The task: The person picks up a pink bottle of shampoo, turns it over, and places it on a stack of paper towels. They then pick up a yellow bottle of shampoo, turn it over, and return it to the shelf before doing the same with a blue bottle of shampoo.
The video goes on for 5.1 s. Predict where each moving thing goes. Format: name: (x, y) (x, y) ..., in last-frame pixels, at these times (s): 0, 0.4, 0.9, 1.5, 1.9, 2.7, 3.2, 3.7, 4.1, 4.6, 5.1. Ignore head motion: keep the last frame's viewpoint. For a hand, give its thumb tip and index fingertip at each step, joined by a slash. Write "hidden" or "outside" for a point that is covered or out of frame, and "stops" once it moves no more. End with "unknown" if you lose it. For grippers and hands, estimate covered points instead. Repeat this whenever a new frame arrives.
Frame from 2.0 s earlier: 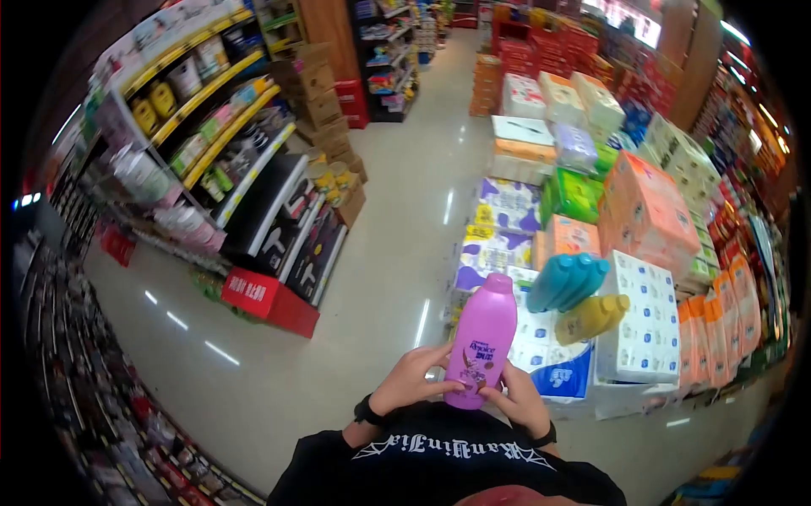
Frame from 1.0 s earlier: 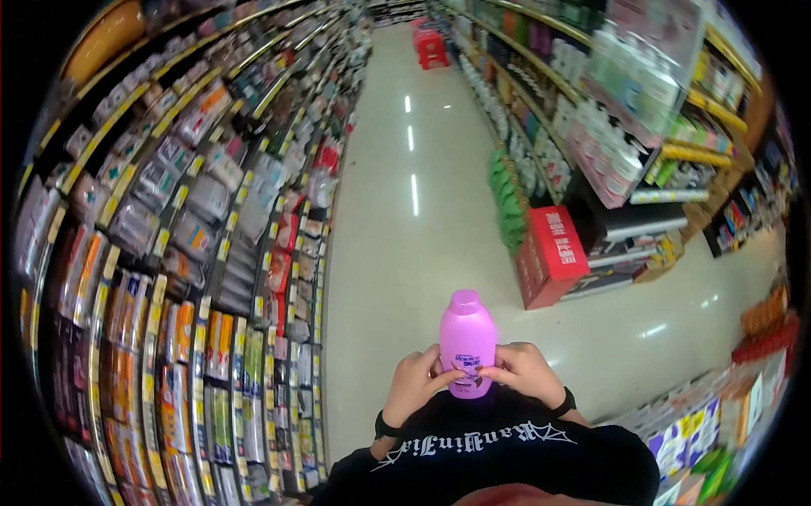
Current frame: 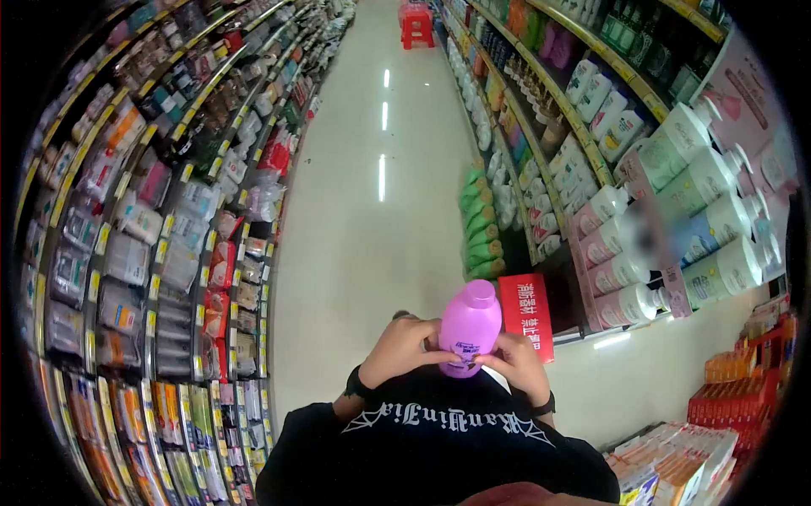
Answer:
pink shampoo bottle: (469, 329) (445, 193) (422, 122) (463, 59) (510, 54) (555, 46) stops
left hand: (455, 359)/(443, 339) (429, 222)/(420, 209) (412, 143)/(405, 141) (459, 72)/(453, 70) (500, 62)/(498, 62) (543, 48)/(550, 47) (559, 37)/(563, 35) (551, 34)/(553, 31) (548, 30)/(549, 21) (528, 43)/(535, 28) (461, 116)/(467, 128)
right hand: (471, 362)/(481, 352) (443, 225)/(457, 224) (422, 144)/(433, 149) (468, 74)/(475, 77) (505, 63)/(514, 69) (545, 52)/(561, 63) (544, 56)/(562, 56) (541, 54)/(560, 60) (537, 53)/(557, 56) (518, 77)/(524, 83) (386, 139)/(385, 147)

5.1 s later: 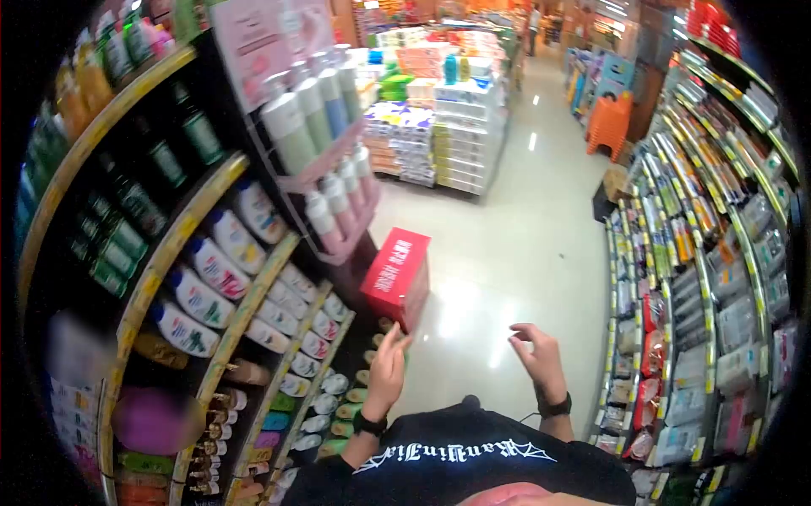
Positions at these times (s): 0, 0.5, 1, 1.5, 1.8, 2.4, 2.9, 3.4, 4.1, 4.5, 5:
left hand: (398, 354)/(403, 334) (530, 266)/(538, 266) (506, 178)/(508, 176) (498, 145)/(499, 149) (515, 124)/(515, 130) (508, 101)/(509, 105) (482, 84)/(479, 81) (477, 75)/(473, 73) (478, 66)/(475, 64) (477, 65)/(467, 63) (473, 70)/(465, 71)
right hand: (511, 340)/(514, 330) (601, 327)/(600, 323) (580, 213)/(580, 210) (553, 164)/(552, 162) (558, 138)/(557, 137) (542, 118)/(542, 118) (511, 94)/(511, 94) (501, 81)/(501, 82) (496, 74)/(495, 75) (481, 67)/(481, 65) (471, 69)/(469, 68)

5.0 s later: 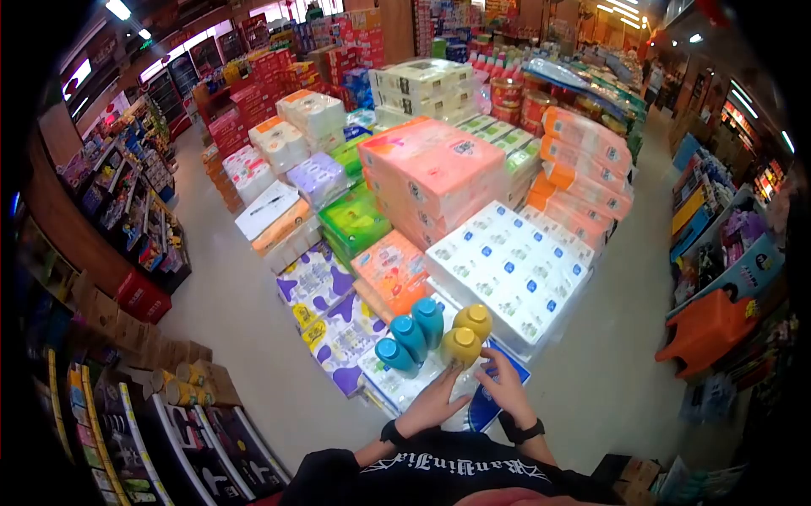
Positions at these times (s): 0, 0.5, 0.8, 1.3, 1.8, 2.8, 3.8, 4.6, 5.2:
yellow shampoo bottle: (460, 348) (460, 349) (459, 350) (460, 350) (463, 359) (477, 430) outside hidden hidden
left hand: (471, 398)/(459, 365) (461, 389)/(438, 347) (458, 384)/(436, 342) (457, 382)/(438, 342) (455, 380)/(442, 349) (469, 431)/(477, 406) outside unknown
right hand: (475, 375)/(482, 351) (467, 375)/(477, 349) (465, 374)/(476, 347) (465, 374)/(476, 348) (466, 374)/(478, 347) (478, 435)/(474, 403) outside unknown

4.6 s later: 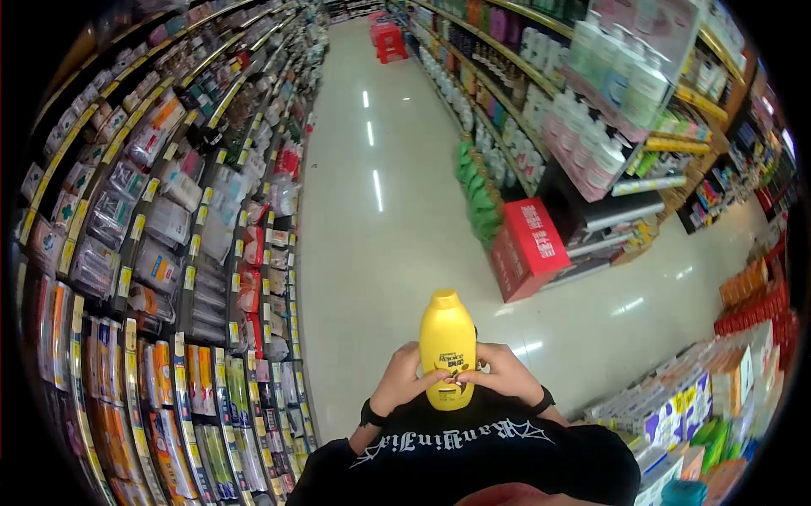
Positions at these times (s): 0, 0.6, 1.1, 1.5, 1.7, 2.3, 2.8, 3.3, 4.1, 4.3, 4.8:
yellow shampoo bottle: (447, 350) (485, 192) (470, 141) (426, 91) (417, 87) (440, 49) (479, 47) (499, 34) (522, 36) stops
left hand: (447, 372)/(441, 352) (490, 235)/(476, 219) (470, 171)/(464, 167) (424, 115)/(420, 111) (416, 109)/(413, 107) (440, 66)/(435, 65) (473, 57)/(470, 57) (495, 44)/(500, 40) (516, 46)/(520, 45) (508, 42)/(513, 36) (481, 73)/(495, 73)
right hand: (457, 378)/(457, 356) (494, 223)/(485, 206) (478, 161)/(476, 159) (432, 106)/(434, 103) (423, 100)/(424, 100) (446, 59)/(446, 58) (480, 59)/(486, 58) (495, 40)/(510, 36) (506, 42)/(522, 46) (496, 40)/(505, 44) (455, 77)/(465, 83)

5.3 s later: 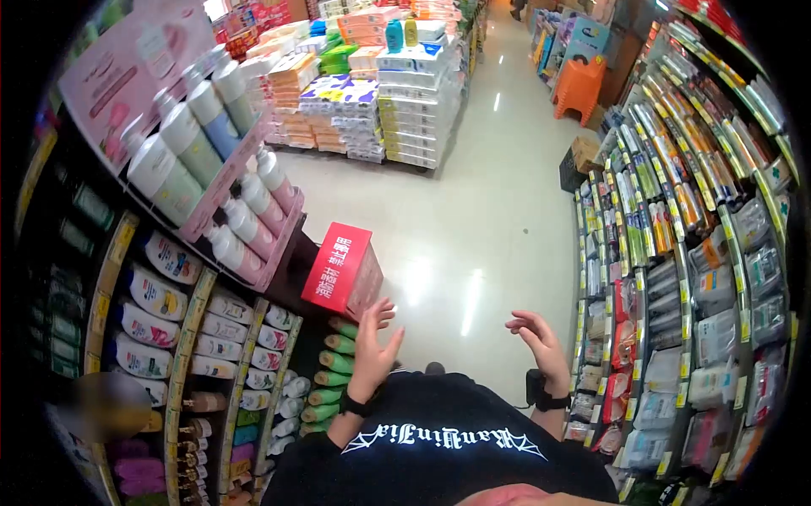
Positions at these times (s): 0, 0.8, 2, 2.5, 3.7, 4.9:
left hand: (401, 329)/(385, 298) (440, 180)/(429, 150) (456, 90)/(443, 77) (448, 74)/(437, 64) (423, 36)/(416, 32) (415, 39)/(403, 39)
right hand: (520, 330)/(513, 314) (526, 213)/(521, 203) (500, 98)/(494, 97) (486, 84)/(482, 84) (449, 34)/(445, 36) (414, 37)/(411, 37)

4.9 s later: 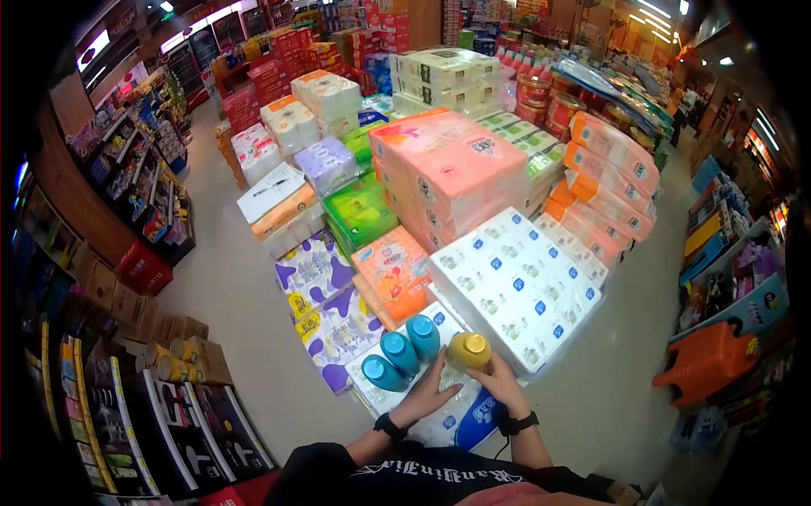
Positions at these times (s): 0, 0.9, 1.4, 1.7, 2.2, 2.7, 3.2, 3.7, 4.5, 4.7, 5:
yellow shampoo bottle: (468, 352) (428, 488) outside outside hidden hidden hidden hidden hidden hidden hidden
left hand: (461, 388)/(442, 348) (432, 505)/(417, 487) outside outside unknown
right hand: (466, 372)/(474, 345) (439, 494)/(438, 481) outside outside unknown

